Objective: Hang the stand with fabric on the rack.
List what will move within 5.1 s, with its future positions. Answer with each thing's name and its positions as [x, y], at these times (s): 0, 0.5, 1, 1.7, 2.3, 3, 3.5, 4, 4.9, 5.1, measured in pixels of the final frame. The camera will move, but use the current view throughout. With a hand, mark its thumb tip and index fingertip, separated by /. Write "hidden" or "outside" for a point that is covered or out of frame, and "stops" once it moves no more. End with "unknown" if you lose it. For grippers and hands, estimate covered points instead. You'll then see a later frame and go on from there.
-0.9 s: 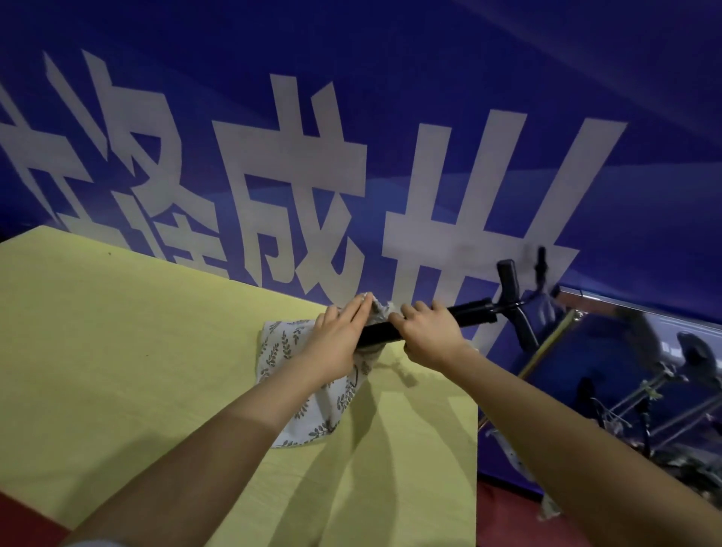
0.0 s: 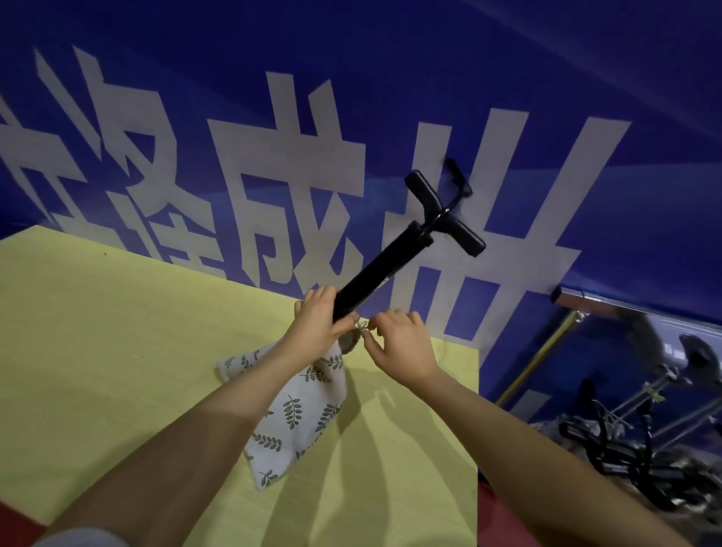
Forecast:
black hand pump with T-handle: [378, 271] [336, 252] [334, 245] [315, 230] [321, 235] [343, 270] [351, 271] [345, 283] [336, 316] [336, 315]
white leaf-print drawstring bag: [293, 406] [314, 399] [355, 374] [353, 382] [351, 380] [361, 385] [361, 388] [359, 395] [353, 403] [356, 403]
left hand: [356, 308]/[342, 297] [334, 301]/[321, 296] [348, 291]/[337, 289] [342, 278]/[330, 270] [344, 277]/[329, 261] [357, 308]/[342, 292] [354, 311]/[343, 297] [352, 319]/[341, 304] [355, 323]/[339, 295] [356, 306]/[343, 294]
right hand: [363, 327]/[373, 330] [378, 323]/[362, 314] [396, 296]/[389, 291] [421, 336]/[413, 336] [408, 334]/[398, 335] [387, 324]/[373, 313] [391, 319]/[391, 333] [374, 347]/[366, 321] [365, 337]/[378, 352] [377, 322]/[376, 335]

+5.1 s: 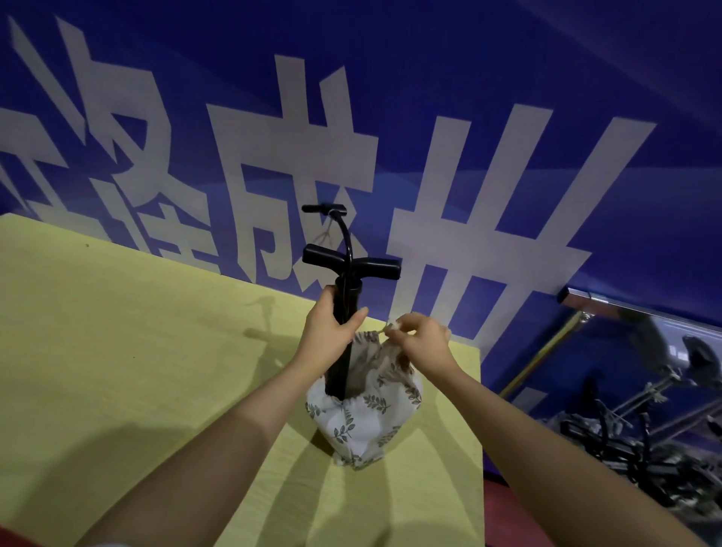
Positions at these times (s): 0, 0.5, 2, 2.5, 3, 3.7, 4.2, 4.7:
black hand pump with T-handle: [345, 316] [359, 285] [407, 269] [397, 300] [532, 382] outside outside outside
white leaf-print drawstring bag: [365, 406] [367, 359] [382, 369] [372, 379] [538, 442] outside outside outside
left hand: [367, 307]/[351, 293] [379, 292]/[365, 269] [432, 258]/[408, 256] [426, 261]/[424, 257] [534, 304]/[518, 325] outside outside outside
right hand: [386, 323]/[385, 336] [420, 252]/[419, 267] [464, 150]/[446, 154] [462, 164]/[447, 155] [705, 164]/[682, 163] outside outside outside

